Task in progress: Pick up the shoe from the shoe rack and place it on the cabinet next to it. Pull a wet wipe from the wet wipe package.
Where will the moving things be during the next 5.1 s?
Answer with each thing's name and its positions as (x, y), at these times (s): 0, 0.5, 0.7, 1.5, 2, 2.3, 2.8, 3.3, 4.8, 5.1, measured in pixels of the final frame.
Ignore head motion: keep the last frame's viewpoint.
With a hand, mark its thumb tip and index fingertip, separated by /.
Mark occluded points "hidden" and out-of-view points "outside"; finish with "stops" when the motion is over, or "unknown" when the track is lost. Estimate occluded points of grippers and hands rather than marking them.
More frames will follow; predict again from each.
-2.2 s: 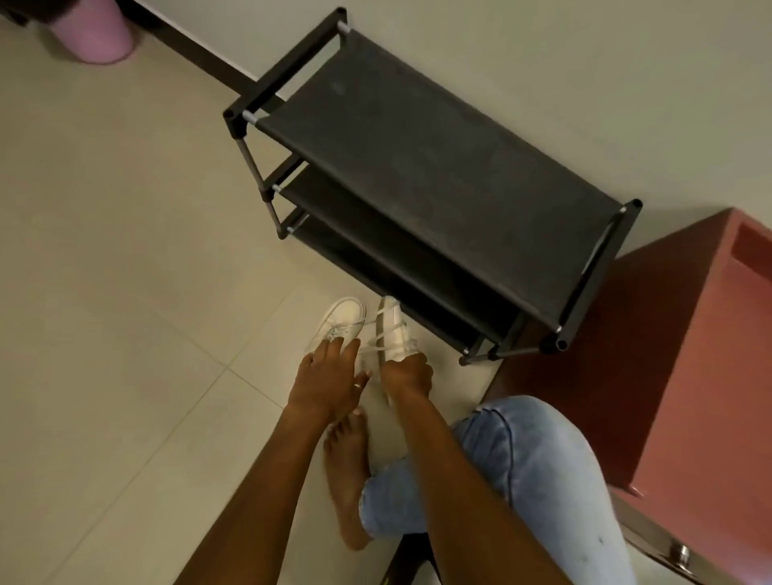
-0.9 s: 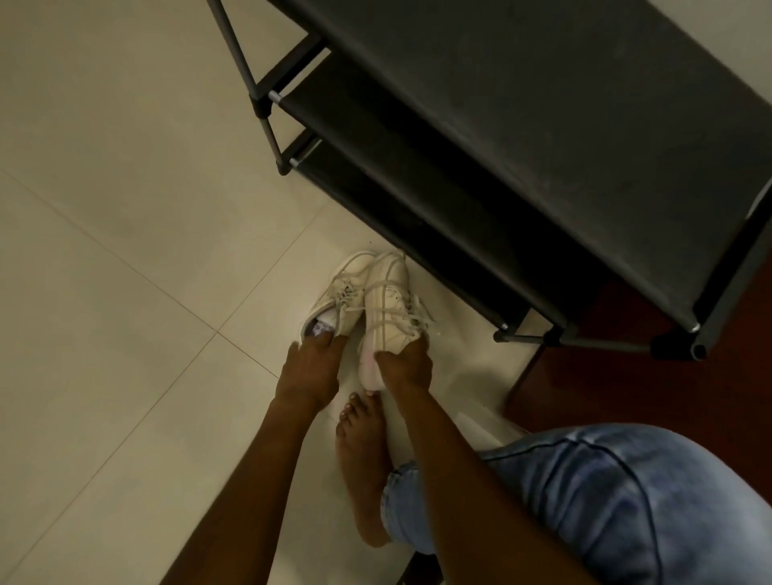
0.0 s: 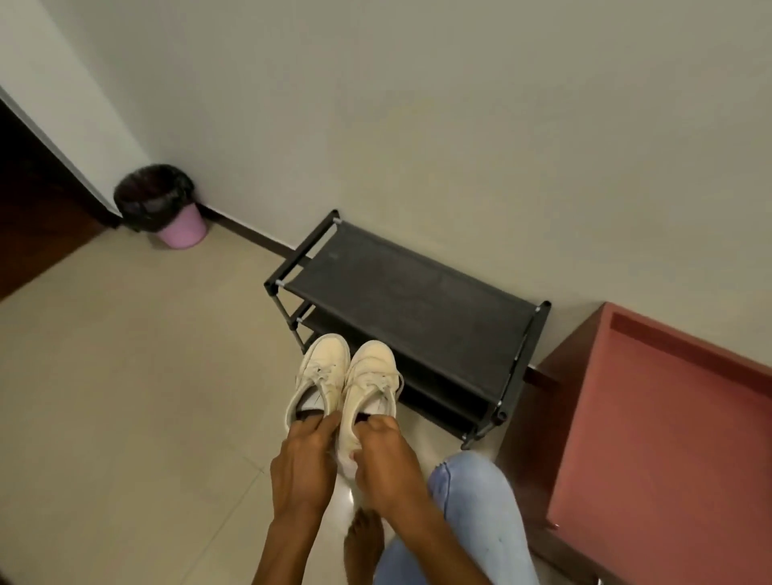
cream lace-up sneaker: (318, 384) (395, 360) (550, 377) outside (707, 499) (687, 490) (688, 469) (678, 411) (663, 406) (663, 406)
cream lace-up sneaker: (368, 396) (485, 390) (662, 421) outside outside outside outside outside (736, 564) (746, 564)
left hand: (332, 441)/(344, 413) (381, 482)/(423, 416) (510, 520)/(565, 449) outside outside outside/(689, 550) (665, 528)/(667, 509) (630, 426)/(634, 415) (689, 580)/(686, 542) (690, 583)/(692, 548)
right hand: (357, 449)/(341, 418) (491, 478)/(469, 460) (654, 543)/(629, 529) outside outside outside outside outside outside outside

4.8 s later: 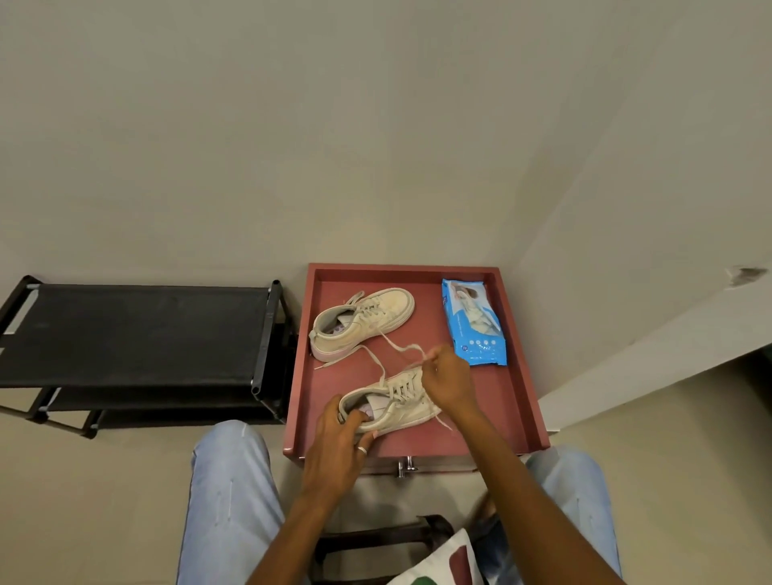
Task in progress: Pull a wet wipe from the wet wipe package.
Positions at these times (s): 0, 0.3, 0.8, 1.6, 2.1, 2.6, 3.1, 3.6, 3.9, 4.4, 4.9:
cream lace-up sneaker: (396, 403) (398, 399) (395, 400) (395, 403) (389, 392) (378, 382) stops
blue wet wipe package: (474, 322) (474, 322) (474, 322) (474, 322) (474, 322) (469, 321) (469, 321) (480, 318) (475, 341) (471, 320) (470, 323)
left hand: (374, 431)/(369, 407) (372, 432)/(370, 409) (372, 435)/(369, 412) (373, 431)/(370, 409) (356, 399)/(344, 396) (344, 382)/(338, 379) (344, 382)/(339, 376) (345, 379)/(339, 370) stops
right hand: (431, 363)/(427, 366) (409, 318)/(403, 304) (421, 381)/(429, 396) (387, 357)/(383, 347) (473, 343)/(465, 346) (480, 317)/(473, 303) (468, 315)/(472, 308) (488, 313)/(491, 319) (485, 328)/(486, 320) (478, 309)/(484, 303) (482, 301)/(479, 297)

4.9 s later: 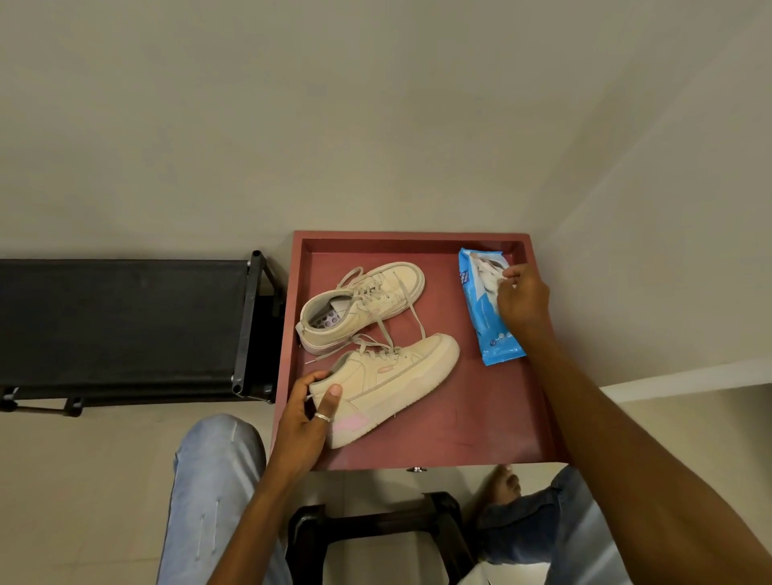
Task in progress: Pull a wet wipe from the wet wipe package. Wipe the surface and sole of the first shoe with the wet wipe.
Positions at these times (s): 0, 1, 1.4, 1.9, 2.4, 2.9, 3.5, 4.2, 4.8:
cream lace-up sneaker: (382, 386) (383, 387) (384, 386) (391, 394) (383, 407) (368, 403) (371, 400) (369, 394) (367, 395)
white wet wipe: hidden (516, 276) (542, 295) (508, 363) (320, 414) (339, 382) (350, 376) (323, 382) (349, 367)
left hand: (335, 386)/(331, 372) (335, 387)/(331, 373) (374, 454)/(327, 373) (373, 461)/(331, 382) (363, 458)/(328, 389) (364, 450)/(322, 384) (367, 449)/(324, 380) (358, 437)/(322, 380) (361, 446)/(321, 375)
right hand: (511, 281)/(506, 276) (520, 284)/(511, 278) (549, 296)/(539, 293) (526, 361)/(497, 370) (341, 422)/(330, 401) (355, 413)/(347, 393) (362, 396)/(357, 369) (341, 405)/(330, 379) (368, 400)/(354, 375)

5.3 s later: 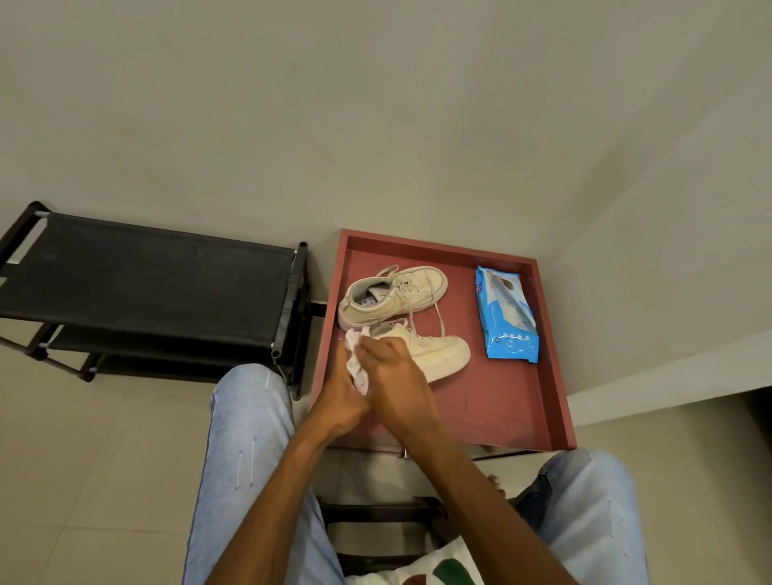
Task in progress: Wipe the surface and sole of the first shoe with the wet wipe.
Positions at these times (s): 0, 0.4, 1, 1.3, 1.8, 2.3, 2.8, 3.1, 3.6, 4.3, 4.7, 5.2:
white wet wipe: (357, 353) (388, 331) (392, 333) (386, 342) (420, 338) (409, 342) (417, 352) (449, 353) (418, 353) (380, 350) (418, 344) (352, 362)
left hand: (386, 392)/(373, 344) (392, 402)/(368, 337) (394, 403)/(369, 336) (394, 401)/(370, 337) (391, 407)/(370, 333) (398, 414)/(364, 332) (396, 418)/(362, 330) (399, 421)/(370, 327) (398, 420)/(366, 329) (396, 401)/(364, 323) (403, 389)/(363, 324) (369, 401)/(388, 403)
right hand: (371, 370)/(359, 347) (403, 362)/(392, 339) (405, 372)/(397, 343) (394, 380)/(386, 347) (435, 368)/(425, 350) (420, 372)/(409, 345) (431, 376)/(424, 352) (467, 383)/(456, 361) (431, 383)/(421, 352) (391, 402)/(384, 357) (393, 381)/(401, 357) (370, 384)/(357, 374)

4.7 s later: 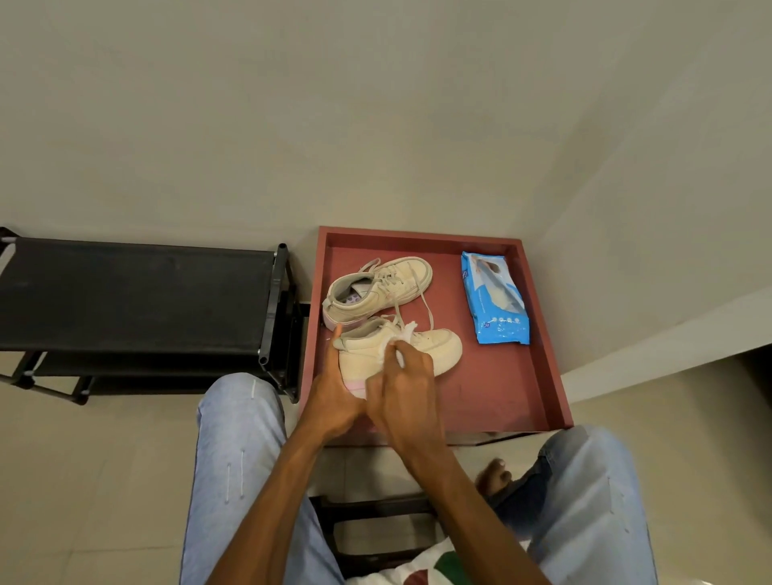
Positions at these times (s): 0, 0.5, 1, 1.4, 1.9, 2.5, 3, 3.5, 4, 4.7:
white wet wipe: (402, 338) (336, 363) (334, 363) (342, 366) (393, 354) (440, 341) (415, 354) (433, 336) (437, 337) (456, 345)
left hand: (391, 385)/(345, 323) (358, 400)/(379, 399) (368, 374)/(356, 359) (372, 392)/(366, 368) (385, 395)/(366, 333) (387, 405)/(351, 326) (390, 399)/(360, 327) (393, 408)/(365, 319) (395, 404)/(349, 322) (389, 405)/(364, 323)
right hand: (380, 377)/(387, 352) (355, 383)/(342, 374) (385, 375)/(368, 365) (359, 384)/(344, 379) (401, 368)/(393, 354) (445, 359)/(436, 353) (418, 367)/(413, 357) (444, 352)/(427, 347) (455, 348)/(439, 332) (459, 358)/(452, 346)

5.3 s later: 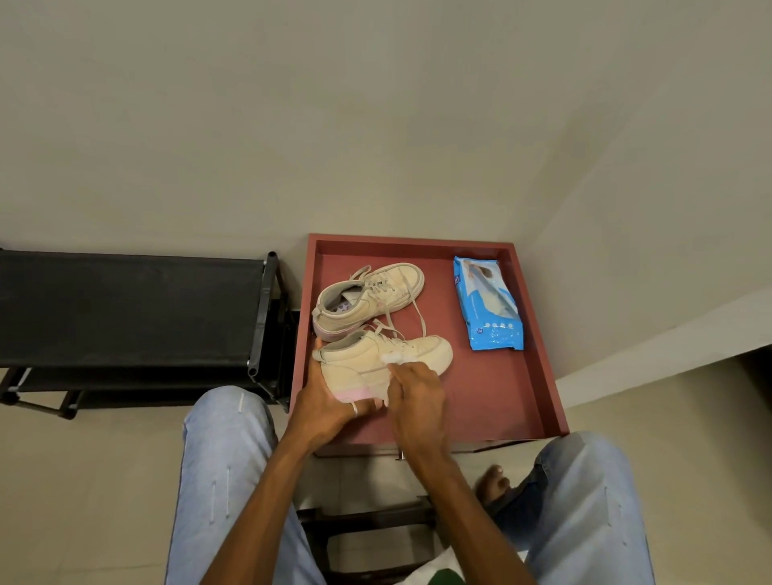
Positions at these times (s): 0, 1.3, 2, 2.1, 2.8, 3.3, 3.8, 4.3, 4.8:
white wet wipe: (396, 359) (437, 353) (446, 337) (446, 334) (437, 350) (364, 366) (344, 380) (355, 387) (361, 378)
left hand: (383, 406)/(344, 342) (383, 411)/(342, 342) (383, 415)/(340, 341) (384, 413)/(338, 340) (386, 408)/(328, 340) (375, 401)/(342, 344) (369, 400)/(343, 346) stops
right hand: (397, 382)/(392, 366) (446, 363)/(439, 350) (457, 351)/(448, 340) (459, 346)/(447, 335) (444, 364)/(440, 343) (368, 396)/(359, 370) (353, 412)/(349, 384) (358, 410)/(350, 403) (365, 392)/(361, 380)

